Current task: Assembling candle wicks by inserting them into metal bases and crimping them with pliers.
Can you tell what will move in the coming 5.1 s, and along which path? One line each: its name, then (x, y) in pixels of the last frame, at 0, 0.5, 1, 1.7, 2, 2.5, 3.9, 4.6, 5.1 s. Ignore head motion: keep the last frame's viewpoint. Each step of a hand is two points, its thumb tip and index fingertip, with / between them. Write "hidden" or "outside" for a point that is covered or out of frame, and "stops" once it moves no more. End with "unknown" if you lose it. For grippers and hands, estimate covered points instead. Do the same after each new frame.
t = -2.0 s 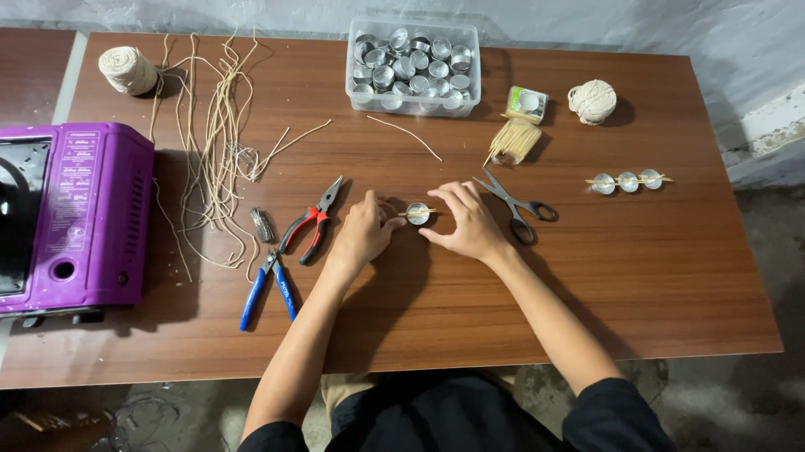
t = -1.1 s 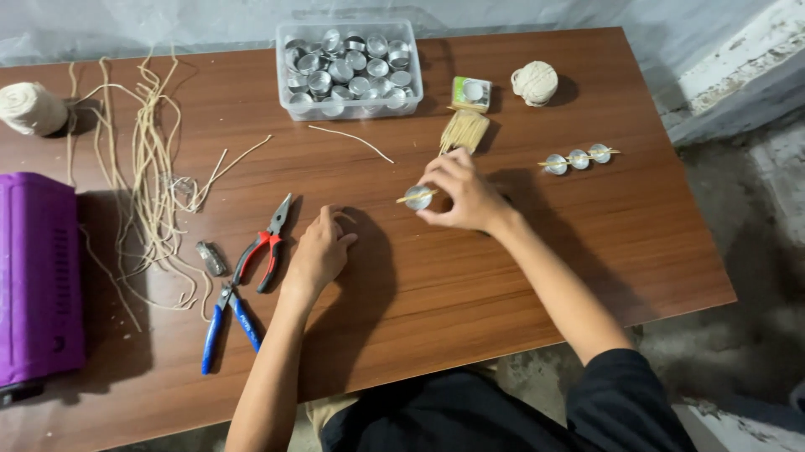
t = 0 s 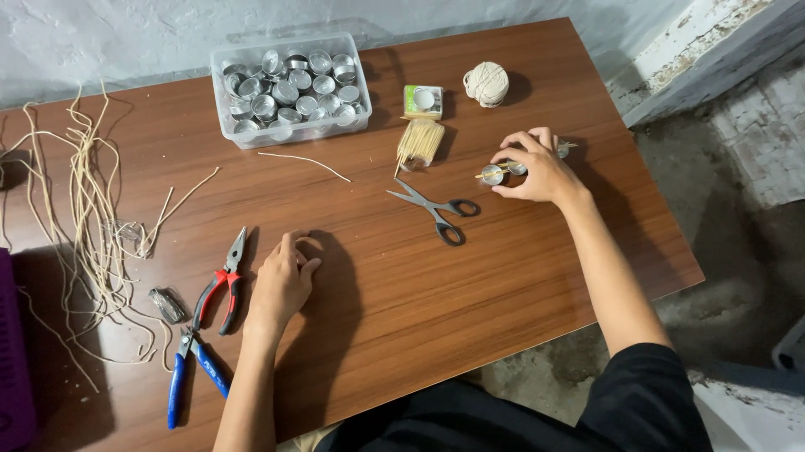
empty metal tealight cup: hidden hidden hidden (267, 98) (276, 94) (269, 138) (336, 249) (342, 252) (353, 253)
left hand: (316, 264)/(304, 236) (317, 263)/(305, 237) (321, 258)/(305, 242) (325, 252)/(304, 240) (317, 248)/(297, 245) (307, 242)/(280, 235) (341, 270)/(336, 238) (342, 275)/(341, 237) (344, 263)/(351, 245)
right hand: (495, 194)/(494, 163) (492, 191)/(491, 164) (420, 128)/(421, 108) (269, 118)/(252, 89) (279, 105)/(251, 82) (266, 157)/(244, 133) (339, 272)/(334, 266) (349, 280)/(334, 249) (352, 271)/(344, 264)

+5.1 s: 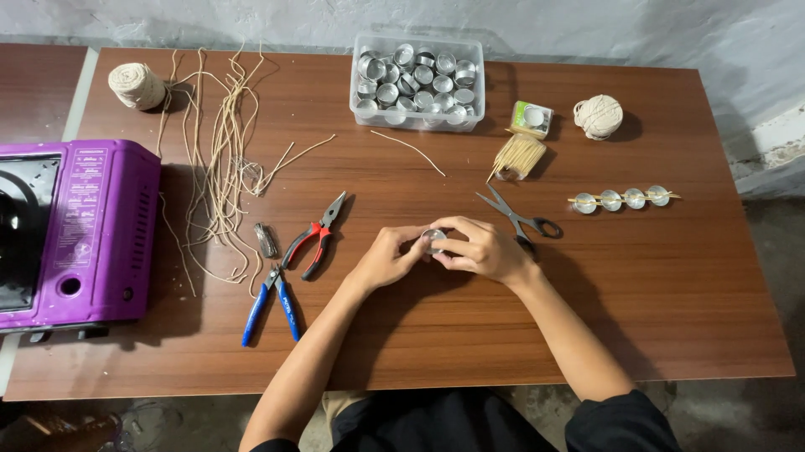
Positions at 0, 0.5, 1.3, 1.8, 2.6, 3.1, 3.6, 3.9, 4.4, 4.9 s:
black-handled scissors: (516, 218) (516, 218) (516, 219) (516, 229) (453, 205) (451, 206) (449, 208) (448, 210) (452, 209) (516, 229)
length of white wick string: (411, 147) (411, 147) (414, 147) (419, 157) (421, 172) (424, 174) (424, 178) (424, 180) (420, 178) (400, 146)
left hand: (431, 244)/(439, 231) (424, 251)/(415, 242) (432, 168)/(429, 155) (424, 163)/(426, 152) (428, 173)/(414, 166) (427, 179)/(415, 170) (434, 181)/(418, 173) (433, 181)/(416, 173) (434, 181)/(420, 173) (429, 145)/(433, 128)
right hand: (436, 255)/(431, 245) (431, 257)/(440, 254) (532, 254)/(539, 221) (537, 256)/(526, 228) (448, 217)/(439, 206) (441, 222)/(443, 220) (439, 221)/(445, 225) (439, 225)/(444, 227) (443, 226)/(447, 229) (520, 255)/(526, 233)

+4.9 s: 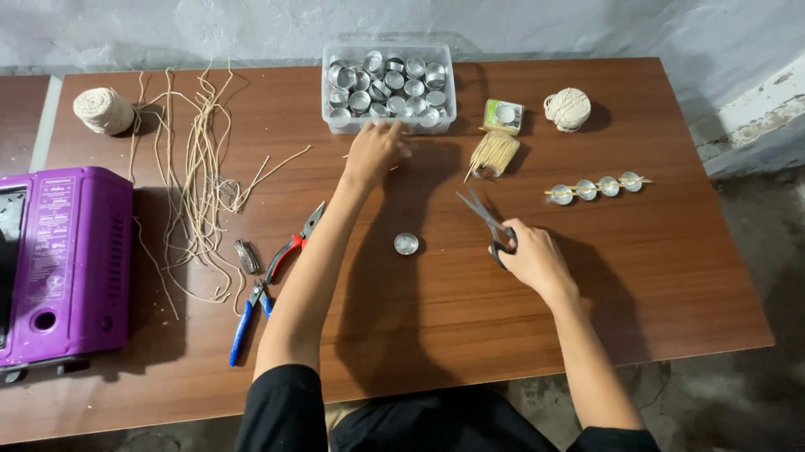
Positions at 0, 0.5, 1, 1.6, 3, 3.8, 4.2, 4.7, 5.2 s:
pair of wooden toothpicks: hidden hidden hidden hidden hidden hidden hidden (462, 176) (435, 203)
left hand: (403, 150)/(405, 132) (393, 178)/(384, 171) (384, 210)/(379, 203) (384, 217)/(374, 212) (382, 218)/(370, 215) (380, 218)/(372, 213) (380, 218)/(373, 212) (381, 218)/(375, 212) (411, 230)/(404, 213)
right hand: (500, 252)/(504, 230) (515, 246)/(519, 210) (523, 238)/(518, 226) (476, 174)/(471, 166) (469, 169)/(472, 170) (472, 166)/(477, 172) (472, 172)/(476, 172) (463, 169)/(466, 167) (438, 202)/(434, 187)

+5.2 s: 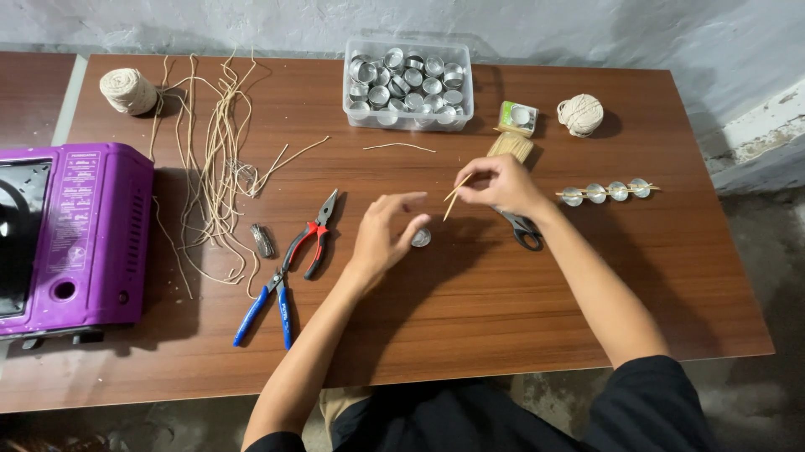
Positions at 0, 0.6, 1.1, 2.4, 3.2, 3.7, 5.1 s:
pair of wooden toothpicks: (455, 195) (421, 210) (425, 212) (429, 226) (435, 231) stops
small bundle of metal wire: (263, 241) (263, 241) (263, 241) (255, 238) (241, 253) (295, 228) (404, 203)
blue-handled wire cutters: (273, 296) (273, 296) (273, 296) (273, 296) (300, 301) (368, 304) (456, 207)
left hand: (431, 220)/(425, 203) (421, 215)/(422, 211) (427, 221)/(427, 218) (269, 246)/(247, 245) (249, 257)/(236, 261) (297, 231)/(287, 232) (409, 210)/(411, 194)
right hand: (457, 194)/(454, 180) (424, 210)/(423, 203) (424, 207)/(424, 192) (431, 230)/(430, 227) (287, 349)/(283, 323) (380, 338)/(374, 282) (429, 209)/(443, 199)

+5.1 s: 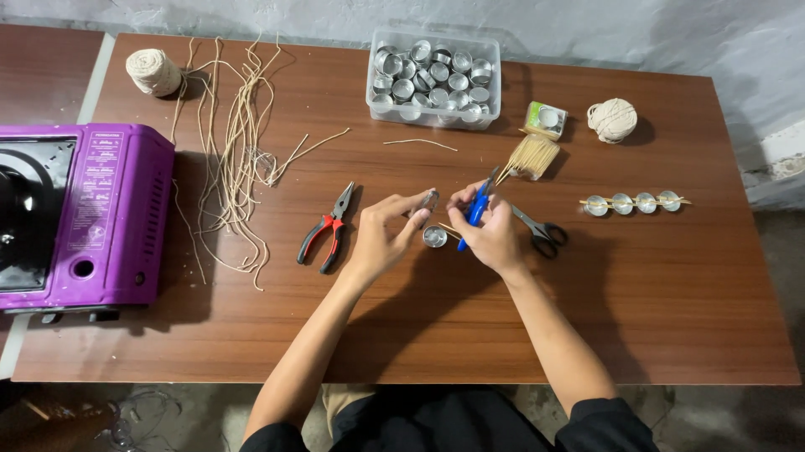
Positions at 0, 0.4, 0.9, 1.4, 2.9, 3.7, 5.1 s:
small bundle of metal wire: (424, 203) (422, 211) (411, 204) (417, 211) (422, 222) (416, 222) (328, 238)
blue-handled wire cutters: (477, 210) (499, 201) (476, 251) (454, 248) (455, 250) (474, 255) (428, 299)
left hand: (429, 211)/(433, 194) (426, 214)/(430, 203) (410, 206)/(414, 195) (413, 217)/(420, 208) (420, 225)/(425, 220) (412, 225)/(419, 223) (344, 243)/(335, 243)
right hand: (448, 210)/(464, 201) (472, 202)/(487, 193) (467, 262)/(451, 256) (446, 259)/(430, 256) (445, 263)/(440, 262) (466, 275)/(460, 266) (429, 316)/(434, 288)

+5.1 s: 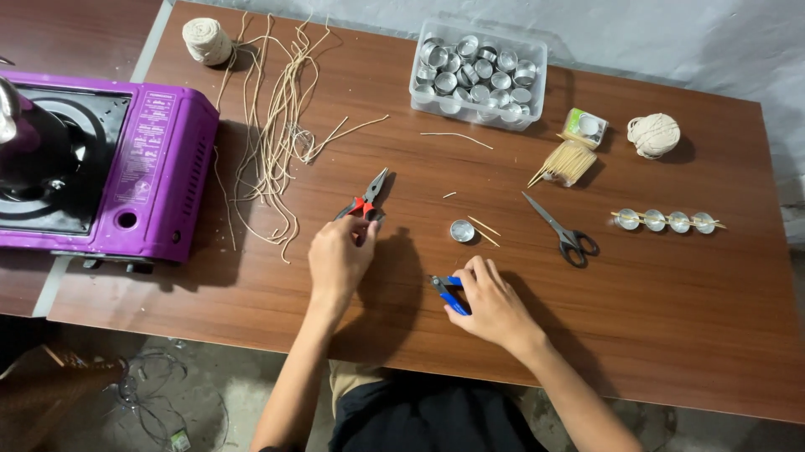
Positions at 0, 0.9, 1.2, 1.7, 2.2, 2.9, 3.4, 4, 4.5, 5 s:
small bundle of metal wire: (358, 221) (393, 150) stops
blue-handled wire cutters: (450, 293) (443, 288) (447, 278) (402, 241) (371, 235) stops
red and black needle-nose pliers: (364, 206) (364, 206) (365, 206) (344, 208) stops
left hand: (375, 228)/(366, 227) (381, 144)/(376, 135) (377, 220)/(351, 200) (372, 231)/(352, 220) (362, 253)/(356, 244) (460, 269)/(446, 261) (477, 240)/(470, 234) (455, 206)/(454, 204) (464, 212)/(468, 215) (465, 212)/(453, 191)
right hand: (449, 309)/(457, 283) (443, 304)/(451, 278) (434, 293)/(450, 269) (416, 249)/(411, 237) (379, 246)/(393, 240) (487, 247)/(492, 245) (490, 243)/(495, 237) (495, 239)/(502, 237) (478, 245)/(479, 244) (467, 227)/(464, 233)

